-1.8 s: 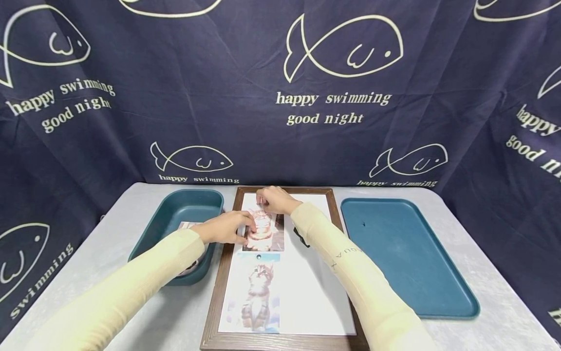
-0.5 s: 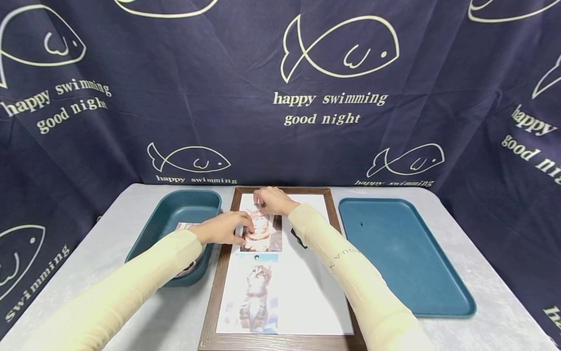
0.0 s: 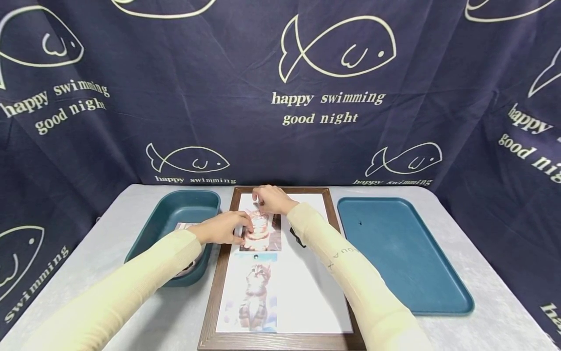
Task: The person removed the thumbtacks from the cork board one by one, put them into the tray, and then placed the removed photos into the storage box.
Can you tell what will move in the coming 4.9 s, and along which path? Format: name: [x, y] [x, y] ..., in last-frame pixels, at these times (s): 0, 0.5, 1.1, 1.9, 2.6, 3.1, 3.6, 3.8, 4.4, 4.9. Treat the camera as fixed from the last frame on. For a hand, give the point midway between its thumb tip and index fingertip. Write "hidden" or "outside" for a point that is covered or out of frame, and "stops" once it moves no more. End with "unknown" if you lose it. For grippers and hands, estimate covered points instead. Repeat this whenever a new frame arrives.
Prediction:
small dark thumbtack: [258, 204] [258, 203] [269, 203] [293, 206] [326, 207] [346, 210] [352, 212] stops
right hand: [262, 204] [264, 202] [275, 202] [300, 206] [332, 204] [353, 210] [360, 214] stops

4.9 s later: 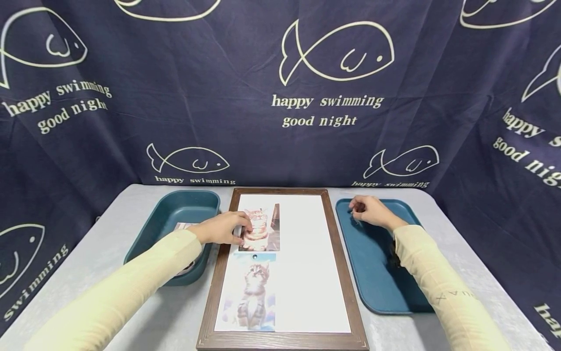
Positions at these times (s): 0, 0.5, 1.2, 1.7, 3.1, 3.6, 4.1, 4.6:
right hand: [358, 212] [348, 210] [326, 213] [313, 215] [286, 208] [282, 208] stops

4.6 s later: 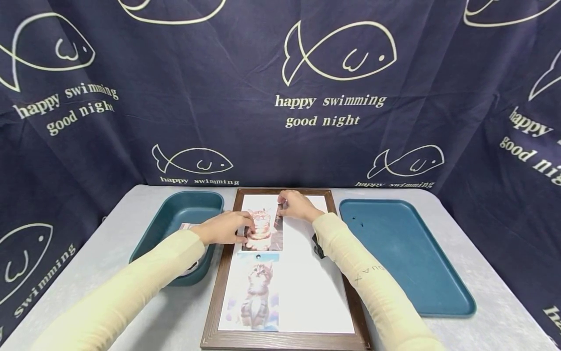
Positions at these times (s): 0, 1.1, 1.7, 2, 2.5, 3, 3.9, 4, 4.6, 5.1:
orange kitten photo: [263, 227] [263, 227] [263, 226] [262, 227] [263, 227] [262, 226] [262, 220] [261, 219] [257, 214] [236, 220]
left hand: [256, 238] [228, 212] [201, 207] [188, 207] [167, 205] [158, 213] [160, 221] stops
right hand: [283, 209] [283, 207] [282, 206] [282, 206] [282, 206] [282, 205] [281, 196] [281, 195] [276, 191] [255, 194]

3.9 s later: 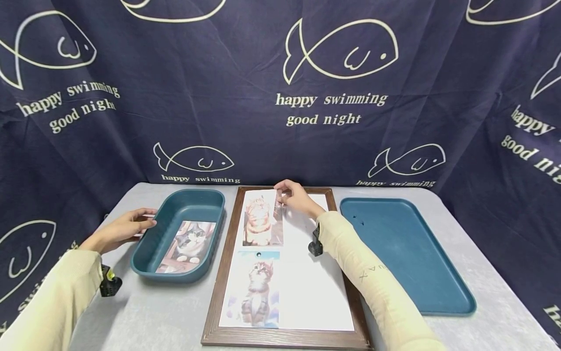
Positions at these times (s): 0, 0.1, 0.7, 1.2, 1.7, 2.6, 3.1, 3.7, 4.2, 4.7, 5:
orange kitten photo: [263, 218] [262, 217] [258, 212] [237, 218] [219, 225] [191, 228] [190, 235] [189, 239] [187, 243] stops
right hand: [282, 195] [282, 194] [277, 190] [256, 193] [240, 199] [216, 203] [212, 208] [212, 211] [213, 210] [219, 209] [226, 208]

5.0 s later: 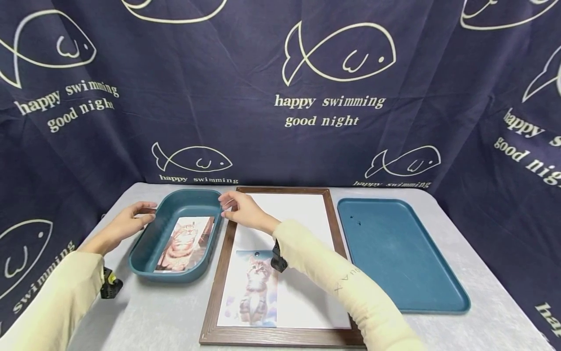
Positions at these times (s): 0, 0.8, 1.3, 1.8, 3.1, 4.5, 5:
left hand: [160, 211] [173, 209] [192, 213] [206, 220] [229, 244] [244, 277] [245, 283]
right hand: [225, 208] [250, 216] [259, 225] [263, 235] [263, 252] stops

